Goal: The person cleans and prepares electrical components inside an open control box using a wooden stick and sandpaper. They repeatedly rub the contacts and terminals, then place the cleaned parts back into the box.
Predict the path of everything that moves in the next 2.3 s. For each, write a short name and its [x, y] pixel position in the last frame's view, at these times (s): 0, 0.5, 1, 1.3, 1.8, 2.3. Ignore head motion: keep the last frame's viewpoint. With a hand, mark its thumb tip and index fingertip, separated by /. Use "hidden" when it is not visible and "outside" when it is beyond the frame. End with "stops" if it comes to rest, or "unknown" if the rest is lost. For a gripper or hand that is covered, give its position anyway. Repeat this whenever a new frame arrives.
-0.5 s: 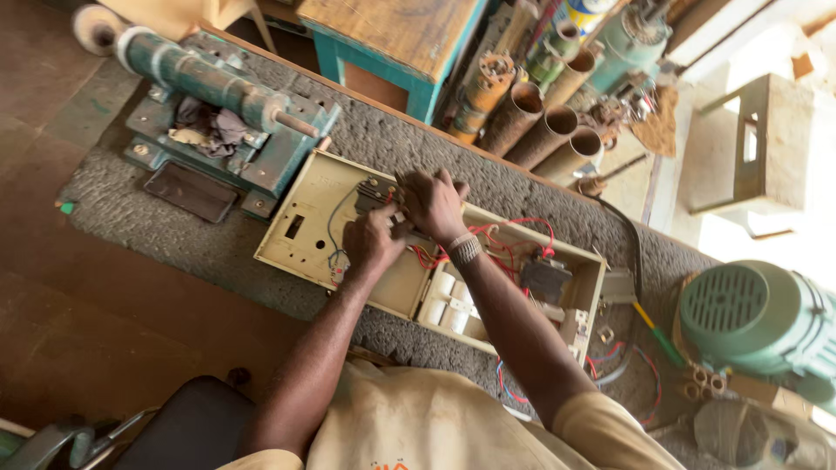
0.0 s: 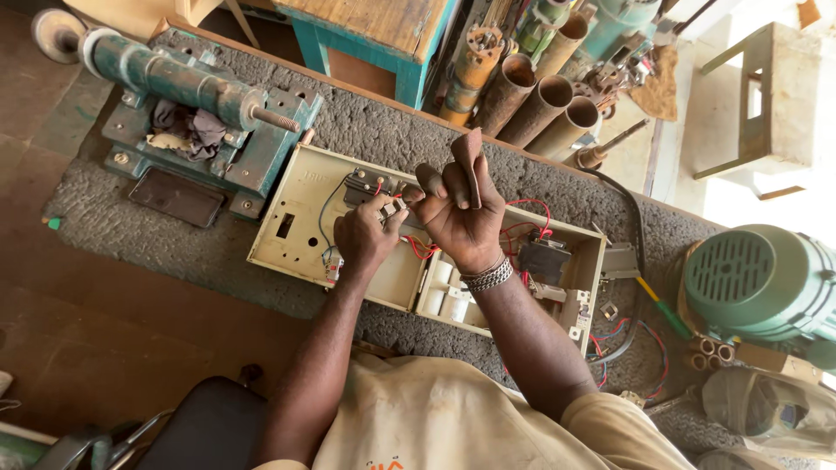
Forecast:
folded reddish-brown sandpaper piece: [468, 162] [396, 183] [395, 190] [396, 191] [400, 175] [414, 161]
right hand: [490, 159]/[470, 172] [396, 193]/[403, 187] [386, 207]/[388, 188] [393, 196]/[390, 180] [402, 189]/[407, 189] [417, 169]/[421, 172]

